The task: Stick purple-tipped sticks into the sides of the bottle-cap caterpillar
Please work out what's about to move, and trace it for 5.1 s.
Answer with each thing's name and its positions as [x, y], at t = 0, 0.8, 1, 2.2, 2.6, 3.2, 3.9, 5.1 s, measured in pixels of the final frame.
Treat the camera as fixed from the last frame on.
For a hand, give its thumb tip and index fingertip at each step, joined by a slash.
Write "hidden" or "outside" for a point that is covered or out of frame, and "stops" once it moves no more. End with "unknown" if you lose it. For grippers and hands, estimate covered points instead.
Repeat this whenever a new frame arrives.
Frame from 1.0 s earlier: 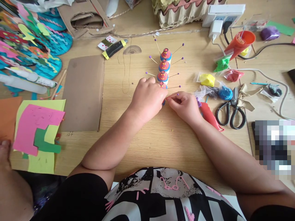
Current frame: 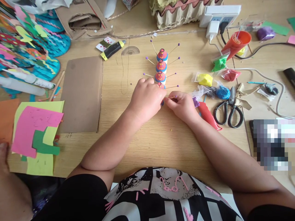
right hand: [166, 99]/[171, 105] [165, 101]/[169, 103] [165, 100]/[166, 99] [165, 101]/[165, 99] [165, 102]/[168, 94] [171, 93]/[169, 93] [167, 98]/[167, 94] [167, 98]/[169, 101]

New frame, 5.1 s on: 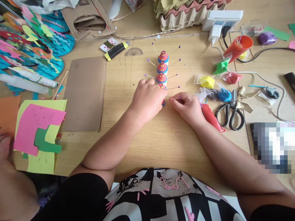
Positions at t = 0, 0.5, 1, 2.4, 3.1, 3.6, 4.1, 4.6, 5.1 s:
purple-tipped stick: [175, 98] [188, 93] [163, 116] [163, 131] [165, 133] [167, 125] [165, 132] [166, 128] [169, 125]
red utility knife: [210, 116] [210, 116] [210, 116] [210, 116] [210, 115] [232, 121] [183, 126] [186, 120] [186, 125]
left hand: [165, 100]/[165, 98] [168, 100]/[168, 97] [163, 109]/[163, 113] [166, 122]/[162, 125] [168, 124]/[165, 128] [170, 120]/[168, 125] [168, 124]/[167, 129] [167, 120]/[167, 124] [170, 121]/[170, 126]
right hand: [170, 99]/[171, 103] [181, 91]/[181, 94] [167, 119]/[161, 116] [248, 102]/[246, 100] [202, 113]/[212, 111] [225, 123]/[224, 118] [167, 135]/[169, 130] [179, 123]/[176, 124] [178, 127]/[185, 124]

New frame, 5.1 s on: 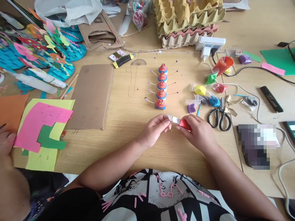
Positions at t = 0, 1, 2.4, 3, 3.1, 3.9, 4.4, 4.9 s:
red utility knife: [183, 123] [183, 123] [190, 121] [183, 123] [182, 124] [186, 122] [185, 123] [184, 124]
left hand: [170, 119]/[170, 125] [168, 119]/[168, 124] [175, 125]/[175, 131] [172, 124]/[170, 124] [171, 123]/[169, 123] [170, 121]/[170, 122] stops
right hand: [176, 126]/[182, 124] [176, 125]/[188, 127] [176, 124]/[177, 127] [177, 127]/[184, 128] [176, 127]/[185, 129] [179, 124]/[188, 127] stops

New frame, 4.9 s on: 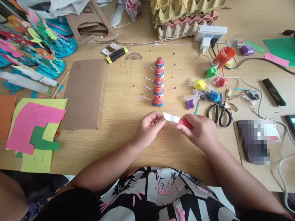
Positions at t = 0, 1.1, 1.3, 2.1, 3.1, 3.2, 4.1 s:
red utility knife: [181, 122] [182, 121] [191, 113] [183, 120] [192, 111] [186, 118] [182, 119]
right hand: [176, 124]/[186, 125] [175, 122]/[187, 125] [182, 114]/[192, 120] [177, 122]/[187, 125] [183, 114]/[192, 119] [180, 119]/[189, 123] [179, 120]/[186, 115]

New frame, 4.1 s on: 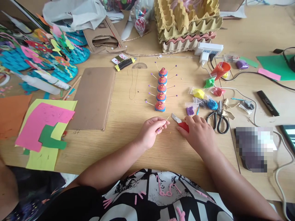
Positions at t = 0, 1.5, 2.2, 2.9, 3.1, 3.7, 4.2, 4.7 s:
purple-tipped stick: [166, 120] [173, 111] [172, 105] stops
red utility knife: [182, 125] hidden [198, 121] stops
left hand: [166, 122]/[166, 124] [155, 112]/[153, 102] [159, 111]/[159, 102] stops
right hand: [180, 125]/[186, 121] [171, 110]/[172, 113] [168, 105]/[170, 106] [167, 105]/[169, 106] [167, 105]/[168, 107] stops

